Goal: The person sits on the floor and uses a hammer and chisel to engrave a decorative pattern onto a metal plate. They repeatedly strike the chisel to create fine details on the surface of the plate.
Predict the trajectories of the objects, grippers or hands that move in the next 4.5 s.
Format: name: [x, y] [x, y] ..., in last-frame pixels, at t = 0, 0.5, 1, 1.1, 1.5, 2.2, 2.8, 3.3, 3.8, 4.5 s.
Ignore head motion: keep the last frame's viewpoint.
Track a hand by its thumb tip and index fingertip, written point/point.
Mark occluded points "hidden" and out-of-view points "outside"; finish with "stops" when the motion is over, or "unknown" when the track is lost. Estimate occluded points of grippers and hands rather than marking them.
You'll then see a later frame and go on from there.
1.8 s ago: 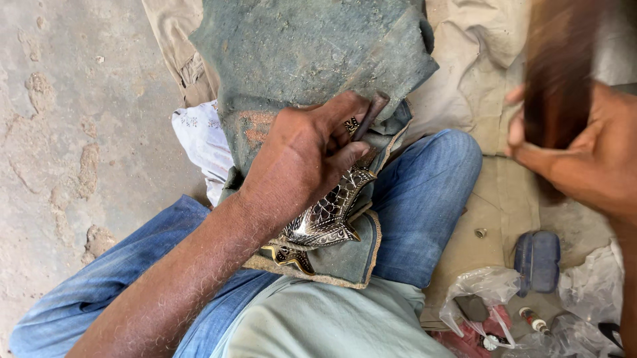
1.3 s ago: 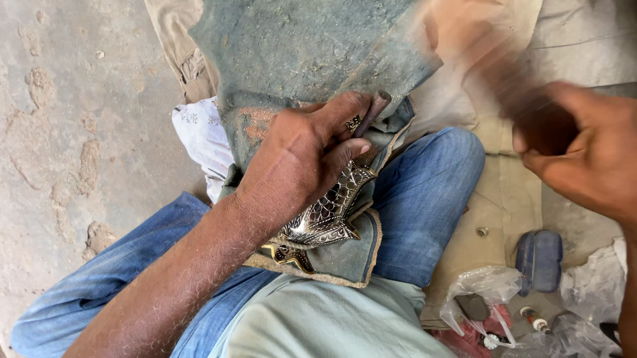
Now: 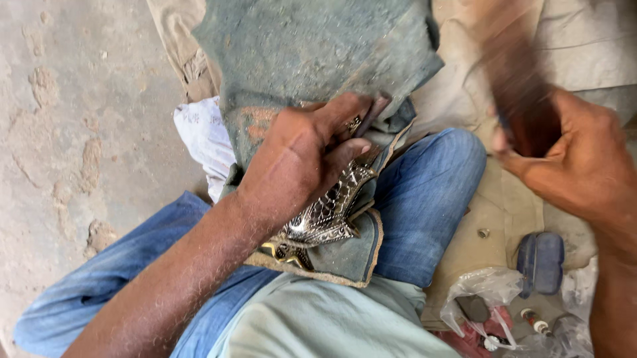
wooden mallet stick: [518, 80] [480, 105] [480, 125] [531, 89] [477, 213] [553, 200] [485, 171] [468, 186] [489, 170] [490, 162]
small metal chisel: [367, 120] [367, 119] [363, 131] [359, 132] [335, 160] [362, 177] [375, 182] stops
left hand: [371, 146]/[371, 103] [363, 149]/[368, 107] [361, 161]/[369, 117] [362, 157]/[370, 116] [348, 195]/[342, 165] [361, 205]/[367, 167] [362, 207]/[372, 174] stops
right hand: [495, 142]/[494, 105] [507, 148]/[510, 123] [497, 164]/[506, 143] [505, 164]/[516, 142] [444, 228]/[458, 206] [477, 226]/[496, 196] [490, 205]/[492, 174] [485, 205]/[492, 182] [482, 210]/[485, 187] [474, 204]/[476, 177]

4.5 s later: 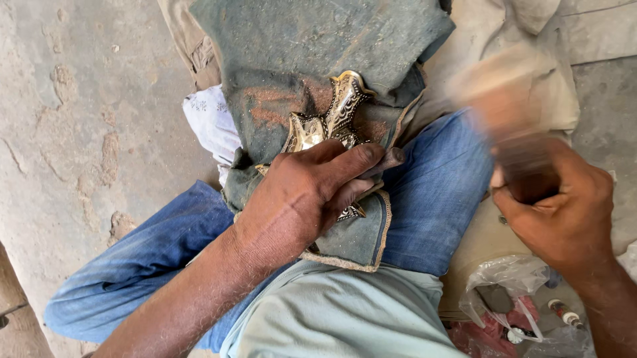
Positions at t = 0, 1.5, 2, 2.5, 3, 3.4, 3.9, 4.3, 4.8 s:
wooden mallet stick: [518, 137] [474, 165] [523, 133] [486, 165] [599, 182] [483, 157] [487, 155] [492, 161] [506, 142]
small metal chisel: [382, 164] [377, 169] [378, 166] [377, 168] [339, 159] [336, 163] [343, 164] [351, 165] [355, 164]
left hand: [369, 190]/[381, 151] [367, 191]/[379, 154] [367, 192]/[377, 153] [364, 190]/[380, 154] [345, 183]/[333, 153] [343, 182]/[335, 143] [348, 188]/[344, 148] [351, 191]/[350, 151] [353, 191]/[357, 149]
right hand: [497, 185]/[500, 154] [490, 186]/[500, 152] [489, 183]/[497, 153] [501, 184]/[511, 172] [510, 191]/[559, 111] [527, 182]/[510, 123] [525, 187]/[529, 164] [520, 196]/[526, 167] [507, 205]/[510, 164]

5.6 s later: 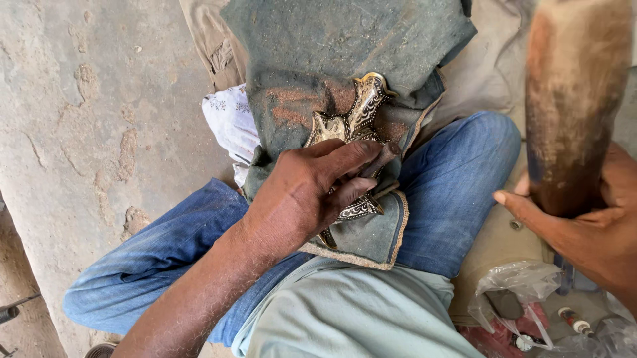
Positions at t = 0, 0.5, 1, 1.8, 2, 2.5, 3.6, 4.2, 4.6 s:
wooden mallet stick: [572, 114] [484, 162] [524, 127] [610, 165] [610, 146] [483, 59] [421, 139] [627, 111] [603, 135]
small metal chisel: [378, 160] [378, 164] [382, 162] [334, 151] [344, 155] [347, 153] [347, 169] [358, 164] [361, 171]
left hand: [375, 188]/[382, 146] [374, 187]/[386, 150] [376, 187]/[391, 149] [350, 179]/[330, 161] [353, 180]/[336, 150] [353, 183]/[343, 144] [349, 190]/[352, 153] [351, 192]/[361, 150] [349, 199]/[367, 154]
right hand: [511, 199]/[519, 147] [505, 195]/[517, 138] [494, 197]/[508, 142] [542, 186]/[577, 144] [521, 173]/[536, 140] [511, 146]/[495, 108] [476, 158]/[473, 106] [556, 200]/[569, 155] [548, 203]/[567, 172]

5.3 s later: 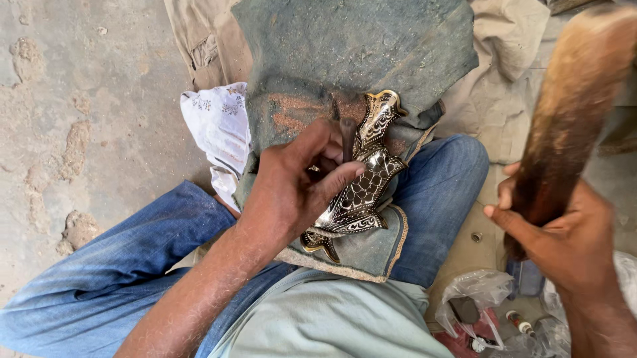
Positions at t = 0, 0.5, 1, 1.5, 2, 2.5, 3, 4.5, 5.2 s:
wooden mallet stick: [562, 134] [529, 76] [549, 67] [442, 71] [428, 92] [469, 92] [571, 167] [565, 167] [553, 162]
small metal chisel: [345, 145] [357, 138] [360, 139] [362, 137] [369, 145] [386, 159] [404, 157] [419, 164] [419, 161]
left hand: [361, 175]/[344, 149] [367, 171]/[355, 131] [368, 170]/[357, 127] [369, 170]/[362, 128] [373, 172]/[368, 134] [390, 184]/[395, 144] [409, 182]/[409, 149] [412, 187]/[425, 149] [411, 184]/[423, 146]
right hand: [501, 214]/[515, 183] [522, 147]/[528, 142] [515, 129]/[514, 88] [507, 139]/[502, 103] [491, 149]/[481, 103] [488, 169]/[497, 134] [500, 213]/[528, 172] [503, 234]/[511, 202] [496, 219]/[507, 196]

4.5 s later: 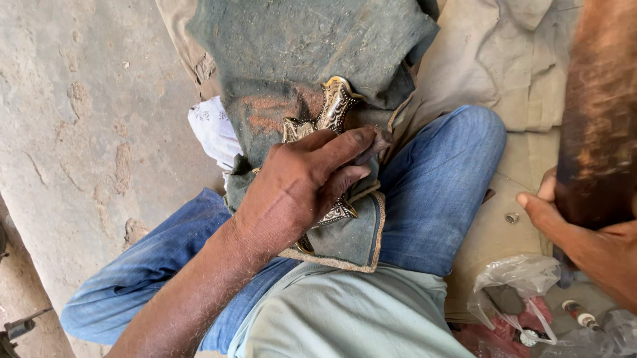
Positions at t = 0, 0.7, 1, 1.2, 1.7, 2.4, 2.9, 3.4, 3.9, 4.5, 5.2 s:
wooden mallet stick: [600, 119] [576, 116] [561, 110] [526, 119] [489, 133] [482, 130] [470, 153] [516, 135] [495, 148] [492, 147] [496, 133]
right hand: [524, 213]/[533, 173] [509, 197]/[521, 167] [514, 186]/[518, 153] [507, 194]/[523, 155] [495, 194]/[505, 127] [491, 188]/[504, 139] [488, 200]/[493, 138] [503, 197]/[515, 138] [500, 200]/[509, 153] [496, 199]/[507, 154] [499, 192]/[511, 151]

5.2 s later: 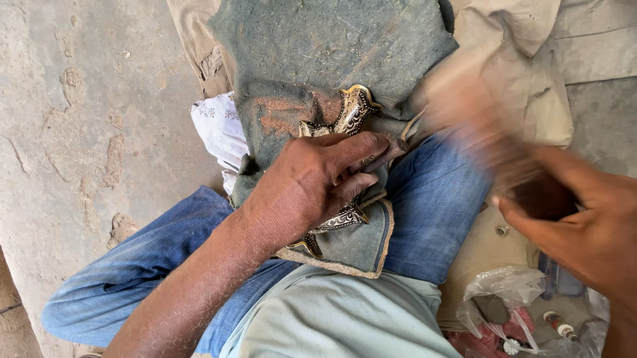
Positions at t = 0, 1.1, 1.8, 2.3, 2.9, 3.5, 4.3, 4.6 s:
wooden mallet stick: [498, 144] [469, 161] [523, 144] [511, 158] [514, 159] [604, 122] [468, 136] [527, 115]
right hand: [498, 200]/[511, 161] [488, 197]/[506, 158] [508, 203]/[523, 166] [499, 204]/[514, 154] [502, 208]/[521, 168] [507, 195]/[530, 159] [485, 187]/[500, 128] [506, 190]/[532, 157]

